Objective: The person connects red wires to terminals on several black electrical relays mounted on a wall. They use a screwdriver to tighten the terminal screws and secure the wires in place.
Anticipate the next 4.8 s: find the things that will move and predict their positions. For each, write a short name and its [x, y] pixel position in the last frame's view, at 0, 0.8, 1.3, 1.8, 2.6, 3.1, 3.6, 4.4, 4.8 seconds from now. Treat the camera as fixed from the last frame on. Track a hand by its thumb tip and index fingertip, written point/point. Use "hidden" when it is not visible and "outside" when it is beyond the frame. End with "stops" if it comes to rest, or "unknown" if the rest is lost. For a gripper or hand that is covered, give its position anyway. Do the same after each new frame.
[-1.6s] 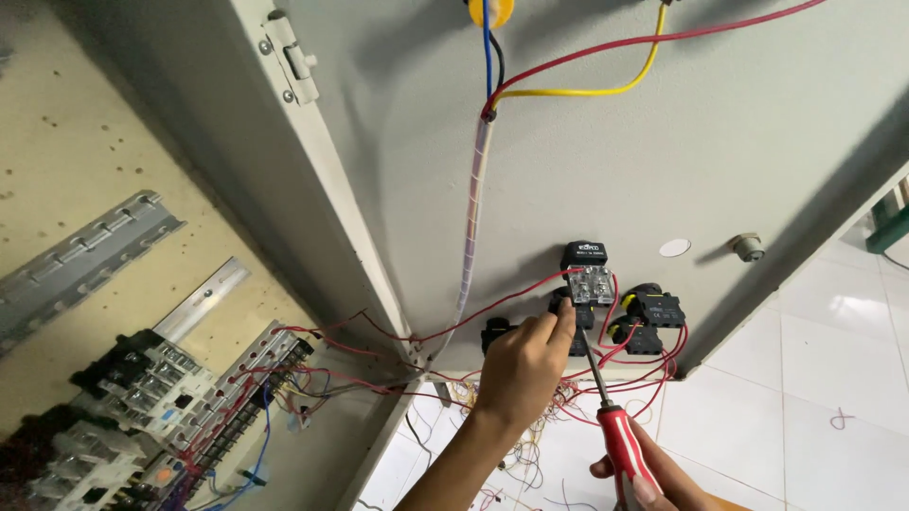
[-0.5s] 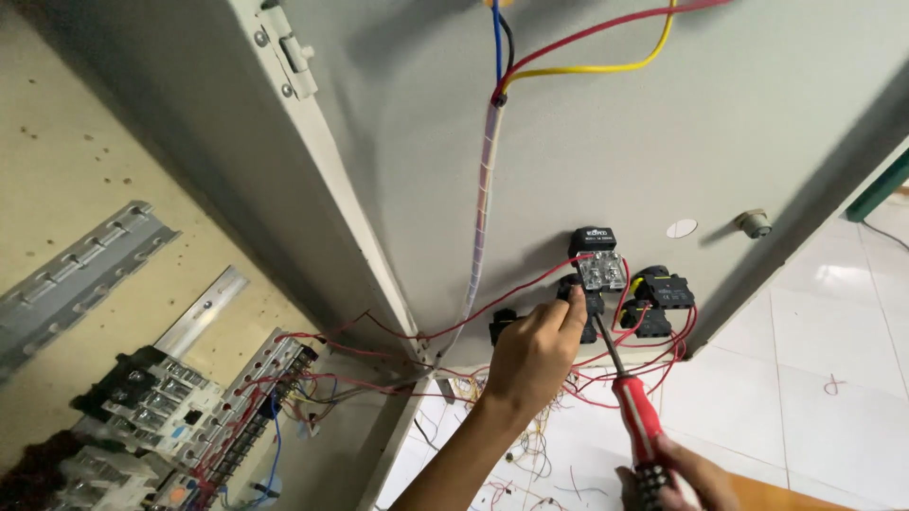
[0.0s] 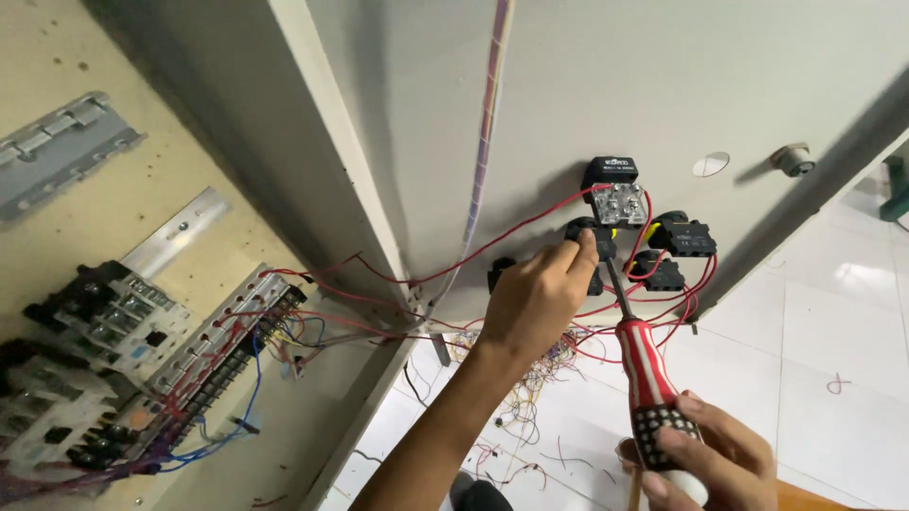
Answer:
red and white handled screwdriver: [643, 366] [655, 362] [652, 358] [651, 360] [650, 364] [643, 354] [707, 411] [649, 381] [668, 340]
red wire with a loose end: [673, 332] [673, 332] [673, 332] [673, 332] [673, 332] [673, 332] [626, 407] [614, 385] [641, 382]
left hand: [573, 260]/[585, 238] [573, 258]/[586, 237] [574, 258]/[585, 236] [572, 258]/[584, 236] [571, 256]/[585, 234] [569, 254]/[583, 233] [630, 314]/[596, 315] [607, 290]/[607, 282] [580, 275]/[594, 253]
right hand: [644, 478]/[675, 438] [652, 455]/[695, 419] [631, 455]/[682, 423] [658, 461]/[673, 432] [639, 448]/[673, 456] [639, 457]/[653, 430] [658, 382]/[674, 378] [614, 334]/[611, 334] [641, 311]/[641, 308]

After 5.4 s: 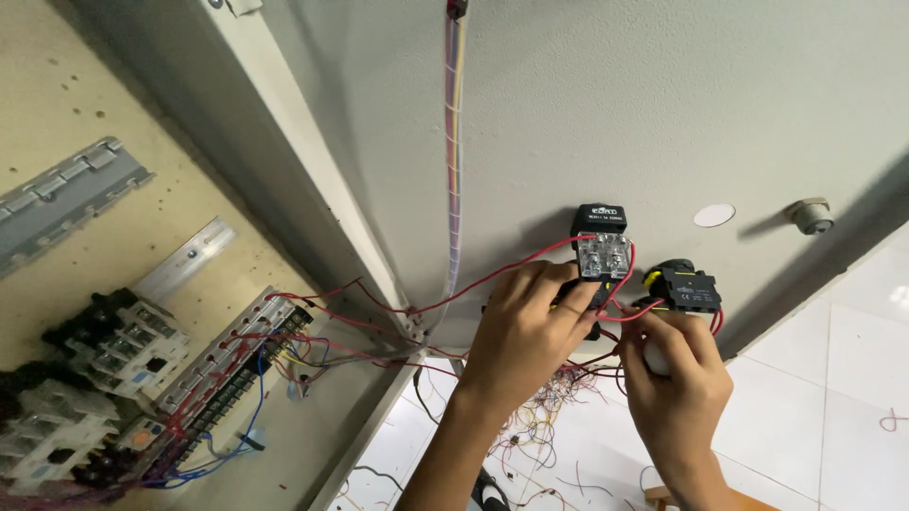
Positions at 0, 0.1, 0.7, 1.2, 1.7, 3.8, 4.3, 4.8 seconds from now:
red and white handled screwdriver: [656, 362] [654, 361] [648, 361] [644, 362] [638, 365] [632, 443] [629, 426] [623, 421]
red wire with a loose end: [619, 382] [618, 381] [610, 337] [608, 336] [606, 340] [680, 398] stops
left hand: [591, 310]/[595, 276] [593, 310]/[593, 280] [594, 309]/[595, 285] [592, 309]/[594, 283] [586, 303]/[594, 285] [585, 279]/[588, 302] [600, 273]/[589, 301] [607, 275]/[589, 302]
right hand: [634, 326]/[638, 320] [633, 328]/[635, 319] [641, 329]/[627, 311] [641, 327]/[625, 314] [636, 325]/[623, 316] [638, 477]/[597, 443] [652, 464]/[613, 435] [660, 448]/[596, 437]

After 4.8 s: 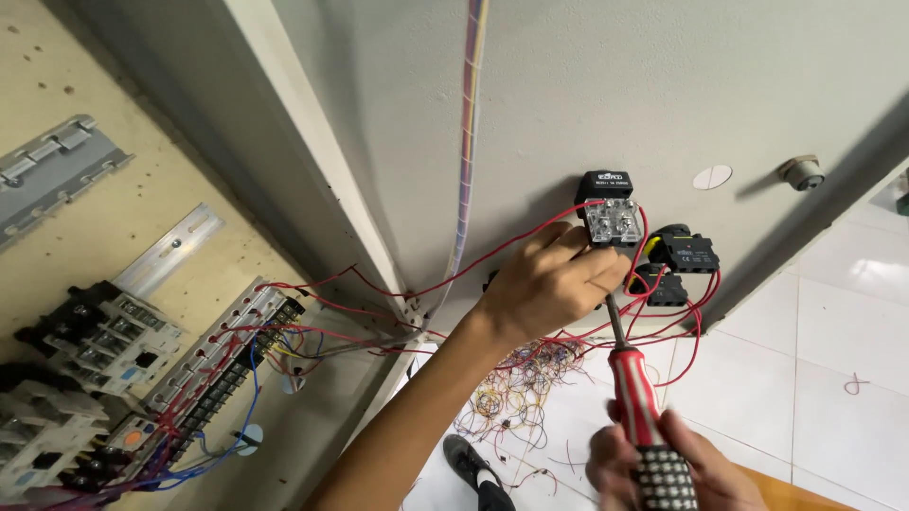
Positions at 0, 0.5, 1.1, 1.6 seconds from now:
right hand: [672, 420]/[608, 412] [689, 404]/[626, 391] [668, 413]/[591, 400] [683, 406]/[605, 401]

